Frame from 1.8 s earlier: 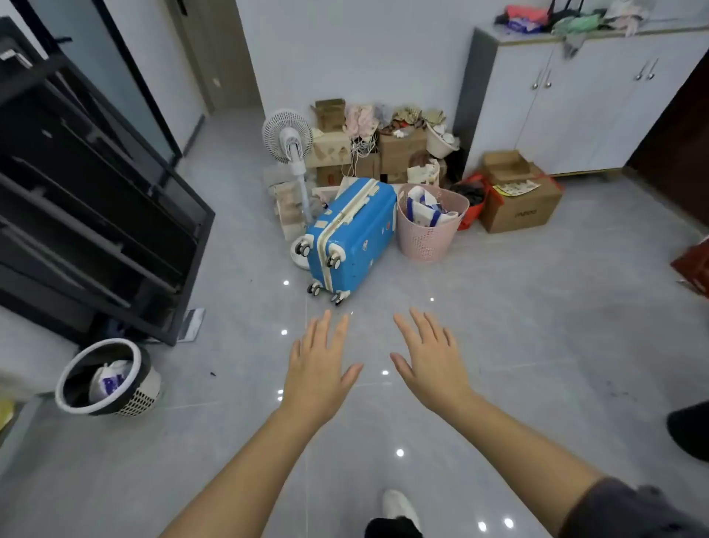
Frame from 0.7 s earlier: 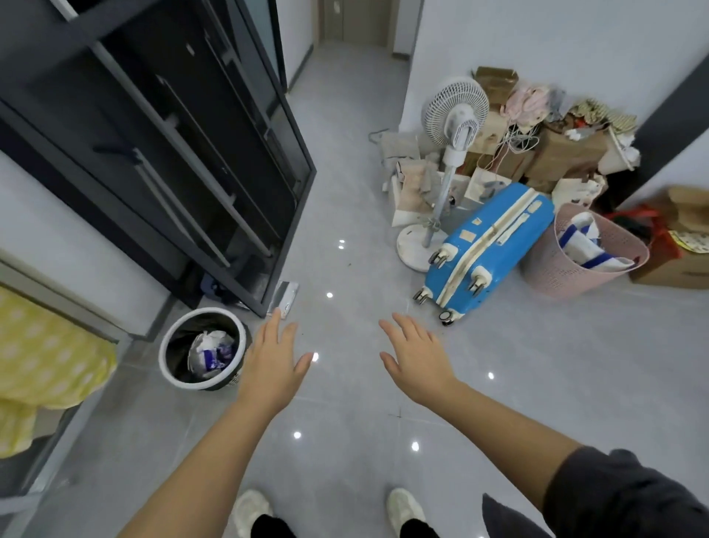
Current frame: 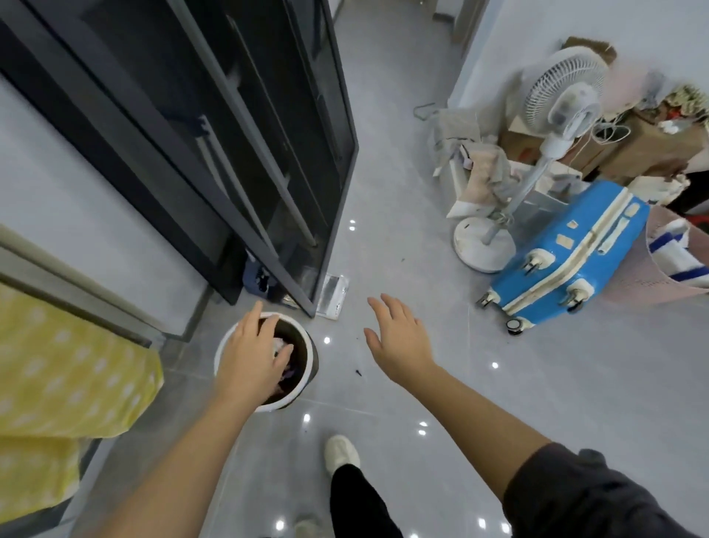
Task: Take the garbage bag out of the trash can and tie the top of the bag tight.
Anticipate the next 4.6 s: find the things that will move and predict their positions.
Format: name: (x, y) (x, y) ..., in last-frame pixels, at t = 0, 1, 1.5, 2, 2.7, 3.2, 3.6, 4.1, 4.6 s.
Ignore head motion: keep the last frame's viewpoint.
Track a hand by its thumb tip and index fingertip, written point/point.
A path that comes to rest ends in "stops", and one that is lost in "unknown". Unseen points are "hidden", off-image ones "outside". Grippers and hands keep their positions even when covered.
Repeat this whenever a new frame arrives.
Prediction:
white plastic trash can rim ring: (265, 362) (261, 365) (260, 365) (255, 363) (354, 367) (364, 388) stops
left hand: (291, 343)/(279, 318) (229, 374)/(215, 362) (220, 382)/(214, 364) (214, 373)/(207, 355) (318, 368)/(319, 351) (332, 383)/(330, 380) (331, 385)/(330, 385) (338, 384)/(339, 384) (337, 378)/(340, 365)
right hand: (369, 325)/(374, 296) (298, 356)/(307, 337) (305, 353)/(302, 341) (304, 355)/(303, 338) (391, 369)/(394, 367) (398, 391)/(396, 393) (391, 389)/(391, 389) (393, 389)/(398, 385) (374, 373)/(379, 361)

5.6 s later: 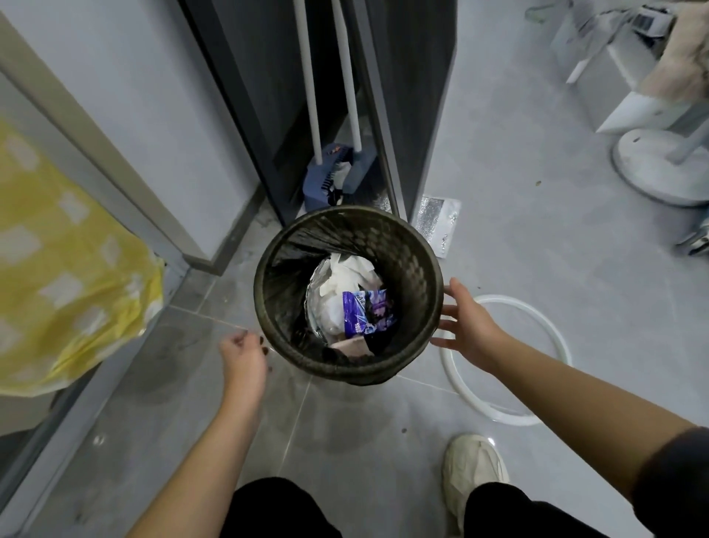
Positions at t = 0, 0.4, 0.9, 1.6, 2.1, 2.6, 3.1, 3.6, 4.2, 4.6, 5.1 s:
black garbage bag with trash: (349, 295) (351, 294) (351, 292) (351, 293) (352, 287) (351, 284) (344, 284) (337, 282) (332, 264) (347, 294) (347, 297)
left hand: (251, 333)/(251, 333) (304, 363)/(320, 360) (303, 363)/(319, 359) (291, 349)/(293, 357) (256, 300)/(258, 299) (254, 294)/(251, 305) (218, 264)/(228, 264) (214, 231)/(214, 236) (201, 197)/(213, 201) (239, 283)/(243, 291) (257, 287)/(255, 276)
right hand: (450, 281)/(430, 289) (436, 313)/(418, 318) (436, 326)/(420, 331) (437, 320)/(422, 326) (435, 278)/(440, 275) (441, 249)/(446, 258) (443, 232)/(441, 233) (431, 205)/(421, 203) (409, 187)/(408, 198) (432, 242)/(431, 258) (436, 276)/(439, 278)

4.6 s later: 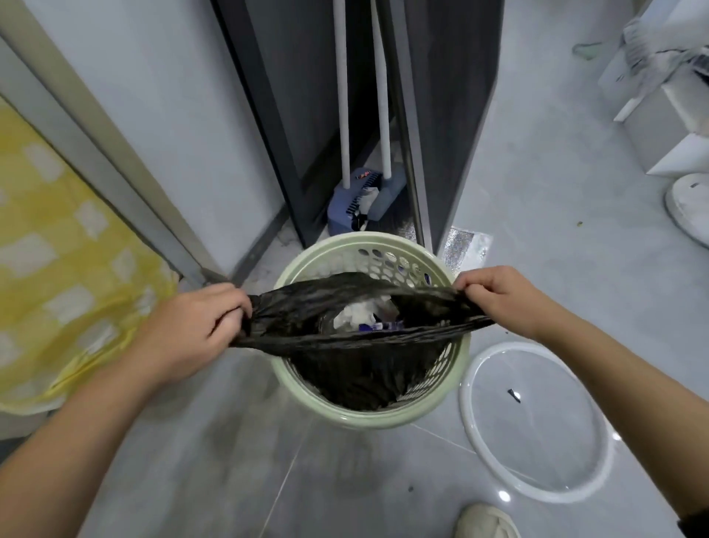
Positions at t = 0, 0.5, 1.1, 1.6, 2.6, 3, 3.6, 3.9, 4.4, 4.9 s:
left hand: (244, 315)/(248, 322) (263, 320)/(261, 310) (297, 297)/(293, 306) (342, 308)/(344, 311) (376, 262)/(379, 263) (397, 266)/(398, 267) (372, 279)/(386, 260) (355, 278)/(352, 279) (312, 288)/(312, 279) (285, 326)/(280, 337)
right hand: (459, 286)/(458, 305) (461, 325)/(465, 329) (411, 351)/(456, 325) (432, 299)/(415, 307) (339, 290)/(354, 303) (354, 260)/(364, 272) (355, 284)/(366, 299) (356, 283)/(362, 292) (369, 270)/(387, 296) (367, 253)/(384, 284)

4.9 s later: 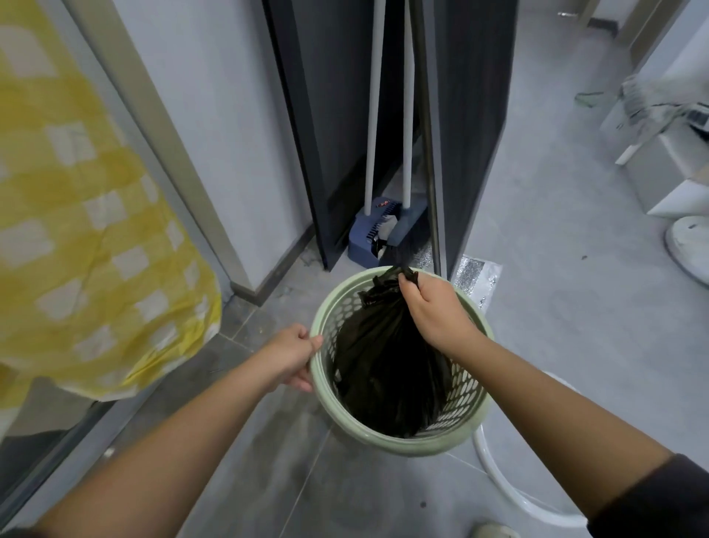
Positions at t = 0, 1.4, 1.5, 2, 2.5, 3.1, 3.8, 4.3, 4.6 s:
white plastic trash can rim ring: (545, 449) (545, 449) (545, 449) (545, 449) (533, 438) (547, 437) (544, 436) (561, 399) (565, 345)
black garbage bag with trash: (390, 357) (647, 284) (690, 304) (671, 447) (645, 453) (649, 449) (665, 453) (671, 434) (661, 419)
left hand: (319, 336)/(315, 346) (526, 237)/(548, 258) (560, 254)/(577, 275) (568, 384)/(588, 411) (495, 427)/(479, 426) (495, 429)/(474, 422) (500, 409)/(483, 399) (557, 375)/(545, 349) (574, 327)/(555, 298)
right hand: (400, 274)/(414, 302) outside outside outside (705, 391)/(669, 397) outside/(678, 398) outside/(694, 404) outside outside

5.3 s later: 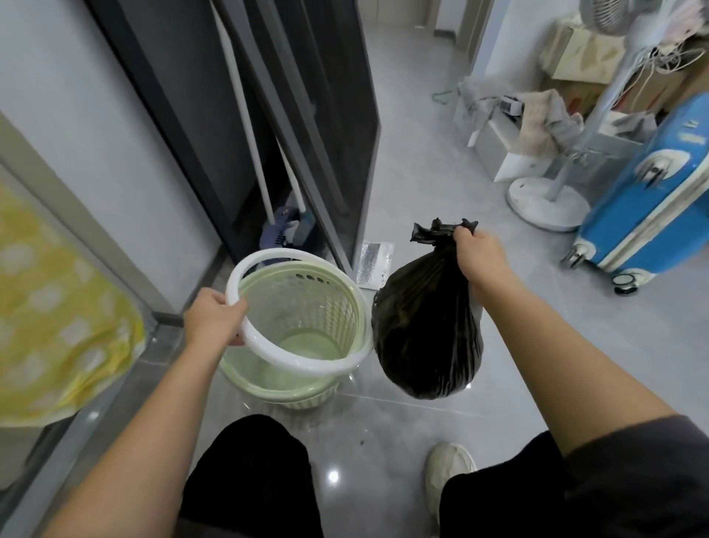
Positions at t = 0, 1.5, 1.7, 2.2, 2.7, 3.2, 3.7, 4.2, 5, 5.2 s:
white plastic trash can rim ring: (300, 311) (279, 334) (263, 325) (245, 318) stops
black garbage bag with trash: (428, 319) (408, 337) (404, 341) (396, 353) (406, 370) (407, 350) (418, 339) (425, 365) (419, 372) (420, 373)
light green perforated trash can: (296, 335) (281, 340) (266, 332) (250, 326) stops
left hand: (241, 305)/(231, 305) (212, 355)/(212, 363) (199, 355)/(199, 364) (182, 343)/(173, 350) (354, 327)/(357, 319) (398, 318)/(404, 320) (434, 345)/(415, 295) (414, 332)/(419, 334) (405, 331)/(413, 332) (406, 335)/(411, 329)
right hand: (459, 233)/(448, 252) (440, 261)/(444, 277) (436, 266)/(438, 284) (427, 290)/(431, 309) (427, 306)/(424, 320) (419, 305)/(425, 320) (436, 289)/(430, 297) (449, 293)/(445, 296) (438, 328)/(435, 333) (435, 324)/(429, 331)

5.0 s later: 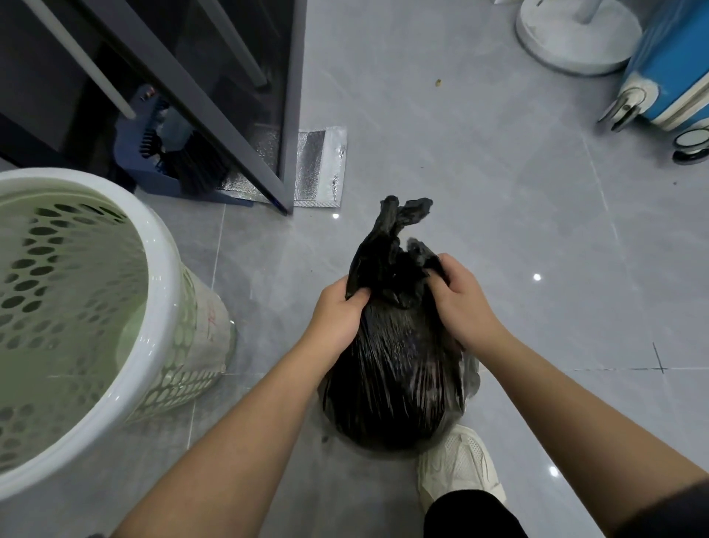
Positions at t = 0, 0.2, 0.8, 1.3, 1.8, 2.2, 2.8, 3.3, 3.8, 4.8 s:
black garbage bag with trash: (397, 346) (397, 347) (396, 353) (386, 358) (378, 398) (385, 410) (366, 362) (371, 345) (368, 346) (355, 334)
left hand: (367, 281)/(380, 281) (370, 287)/(377, 276) (371, 285)/(373, 278) (370, 288)/(374, 285) (339, 289)/(330, 296) (344, 356)/(366, 278) (306, 296)/(300, 311) (334, 304)/(316, 320) (323, 277)/(302, 315) (327, 250)/(315, 298)
right hand: (424, 268)/(419, 276) (417, 263)/(408, 273) (401, 254)/(383, 261) (387, 274)/(368, 279) (353, 311)/(343, 315) (350, 311)/(336, 325) (340, 321)/(346, 322) (360, 310)/(373, 300) (344, 312)/(349, 281) (338, 295)/(360, 279)

